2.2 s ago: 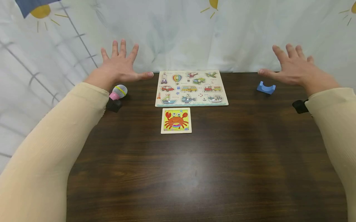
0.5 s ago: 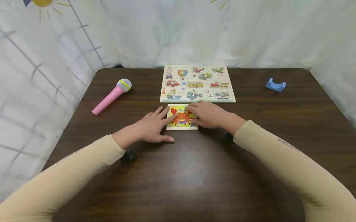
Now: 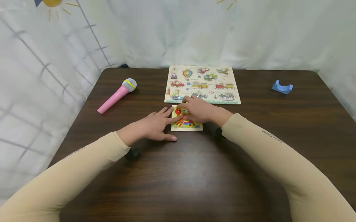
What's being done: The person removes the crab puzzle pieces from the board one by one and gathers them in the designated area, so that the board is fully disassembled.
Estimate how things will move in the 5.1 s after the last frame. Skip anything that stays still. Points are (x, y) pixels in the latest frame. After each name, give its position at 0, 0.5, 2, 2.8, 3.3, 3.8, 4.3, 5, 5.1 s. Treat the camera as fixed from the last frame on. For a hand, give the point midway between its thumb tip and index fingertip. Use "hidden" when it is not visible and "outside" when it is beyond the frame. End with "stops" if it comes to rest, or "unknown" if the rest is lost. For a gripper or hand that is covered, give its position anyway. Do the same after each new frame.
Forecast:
yellow corner puzzle piece with red claw: (178, 112) (178, 112) (179, 111) (205, 103) (210, 110) (211, 110) (211, 110) hidden hidden
right hand: (175, 114) (173, 114) (174, 108) (199, 99) (206, 107) (208, 111) (207, 110) (192, 119) (190, 118)

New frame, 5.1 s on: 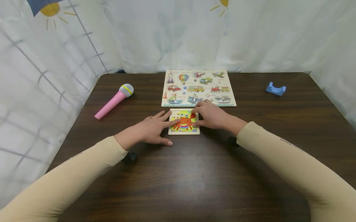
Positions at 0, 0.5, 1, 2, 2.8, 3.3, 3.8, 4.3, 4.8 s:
yellow puzzle piece with crab eyes: (184, 114) (184, 114) (183, 114) (182, 112) (220, 109) stops
right hand: (187, 121) (175, 115) (176, 115) (176, 112) (218, 108) (220, 111) stops

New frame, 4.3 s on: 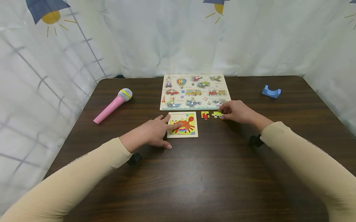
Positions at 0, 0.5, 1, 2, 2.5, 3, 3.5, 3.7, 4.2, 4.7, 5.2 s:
corner puzzle piece with claw and blue patch: (191, 118) (191, 118) (191, 118) (190, 117) (191, 115) (190, 116) (212, 109) (227, 109) (232, 114) stops
right hand: (216, 115) (216, 115) (214, 114) (183, 121) (183, 120) (182, 116) (207, 109) (221, 109) (228, 113) stops

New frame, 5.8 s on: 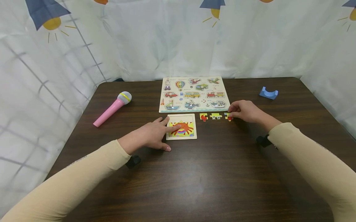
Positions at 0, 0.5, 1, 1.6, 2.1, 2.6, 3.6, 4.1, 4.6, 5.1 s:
yellow edge puzzle piece with orange tab: (173, 125) (173, 125) (173, 125) (173, 125) (173, 126) (173, 125) (173, 125) (178, 117) (205, 116) (206, 124)
right hand: (224, 114) (209, 115) (177, 121) (171, 124) (169, 125) (168, 124) (167, 125) (174, 117) (200, 115) (204, 126)

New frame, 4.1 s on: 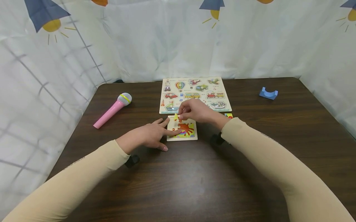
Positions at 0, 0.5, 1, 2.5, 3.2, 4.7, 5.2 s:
yellow edge puzzle piece with orange tab: (179, 118) (206, 117) (207, 125) (206, 127) (206, 127) hidden (207, 128)
right hand: (175, 118) (201, 116) (204, 127) (203, 129) (203, 128) (176, 126) (177, 125)

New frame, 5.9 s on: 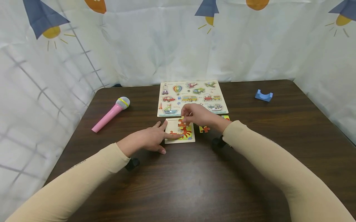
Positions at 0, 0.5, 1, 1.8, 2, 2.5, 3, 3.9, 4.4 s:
orange crab body puzzle piece: (182, 123) (212, 121) (216, 127) (215, 128) (215, 129) (215, 129) hidden hidden hidden
right hand: (178, 120) (208, 118) (212, 127) (210, 129) (210, 129) (209, 127) (190, 127) (180, 130) (179, 129)

